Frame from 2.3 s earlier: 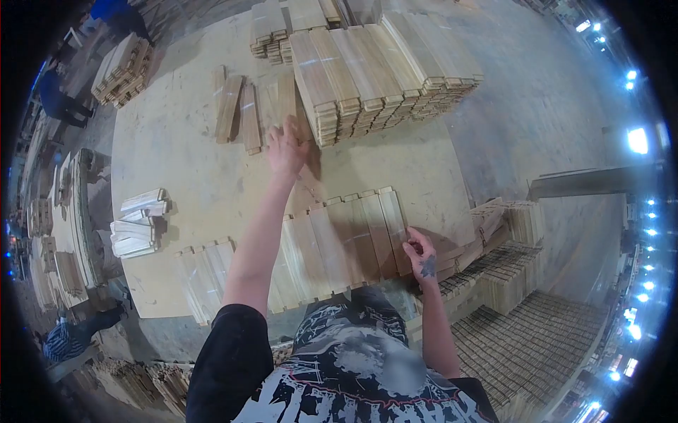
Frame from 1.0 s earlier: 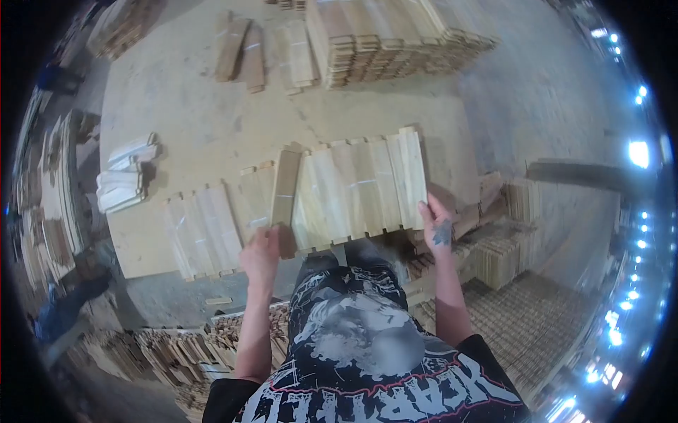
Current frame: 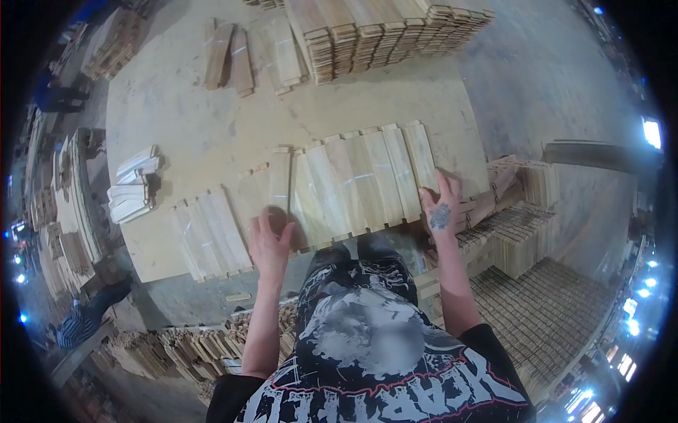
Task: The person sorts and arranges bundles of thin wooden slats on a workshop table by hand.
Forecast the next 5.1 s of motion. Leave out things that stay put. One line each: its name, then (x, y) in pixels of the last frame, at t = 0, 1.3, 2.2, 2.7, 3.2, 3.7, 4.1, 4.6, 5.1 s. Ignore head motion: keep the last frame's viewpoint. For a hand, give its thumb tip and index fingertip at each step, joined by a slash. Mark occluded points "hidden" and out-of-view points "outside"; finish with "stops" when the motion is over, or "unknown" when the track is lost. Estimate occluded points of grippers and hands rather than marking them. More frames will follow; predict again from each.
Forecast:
bundle of pale wooden slats: (353, 185) (353, 185) (353, 185) (353, 185) (369, 196) (372, 197) (367, 189) (375, 202) (383, 197)
pale wooden slat: (421, 165) (427, 165) (427, 165) (427, 165) (430, 183) (425, 185) (405, 186) hidden hidden
left hand: (289, 225)/(268, 209) (265, 242)/(237, 231) (303, 254)/(291, 231) (316, 244)/(305, 235) (319, 244)/(322, 247) (344, 240)/(351, 238) (365, 234)/(360, 230) (387, 245)/(369, 239) (394, 250)/(362, 225)
right hand: (425, 190)/(438, 171) (435, 182)/(438, 171) (444, 197)/(447, 186) (445, 200)/(446, 188) (441, 215)/(442, 210) (421, 220)/(416, 221) (393, 232)/(397, 225) (394, 252)/(394, 233) (408, 219)/(383, 230)

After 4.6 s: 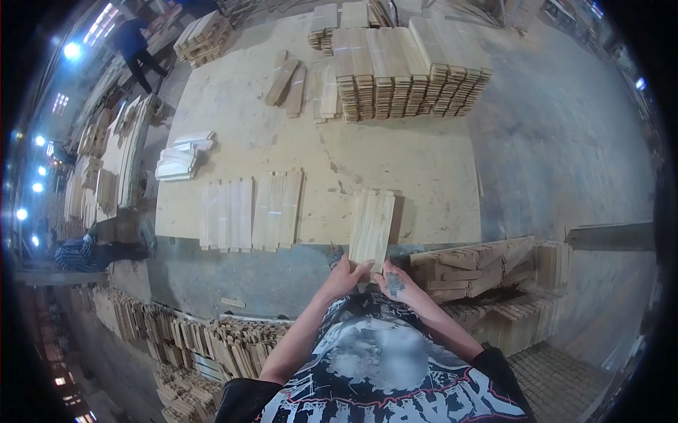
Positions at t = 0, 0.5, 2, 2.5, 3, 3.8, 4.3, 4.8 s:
bundle of pale wooden slats: (371, 229) (376, 225) (109, 236) (94, 209) (100, 174) (129, 91) (178, 15) (190, 21)
left hand: (367, 262)/(356, 258) (372, 270)/(347, 234) (108, 265)/(121, 249) (94, 233)/(108, 221) (104, 185)/(120, 181) (135, 105)/(150, 99) (184, 27)/(191, 8) (193, 28)/(203, 10)
right hand: (373, 274)/(380, 259) (391, 243)/(370, 252) (106, 245)/(108, 218) (93, 218)/(97, 197) (103, 184)/(111, 165) (132, 102)/(148, 92) (137, 124)/(145, 129) (131, 146)/(136, 154)

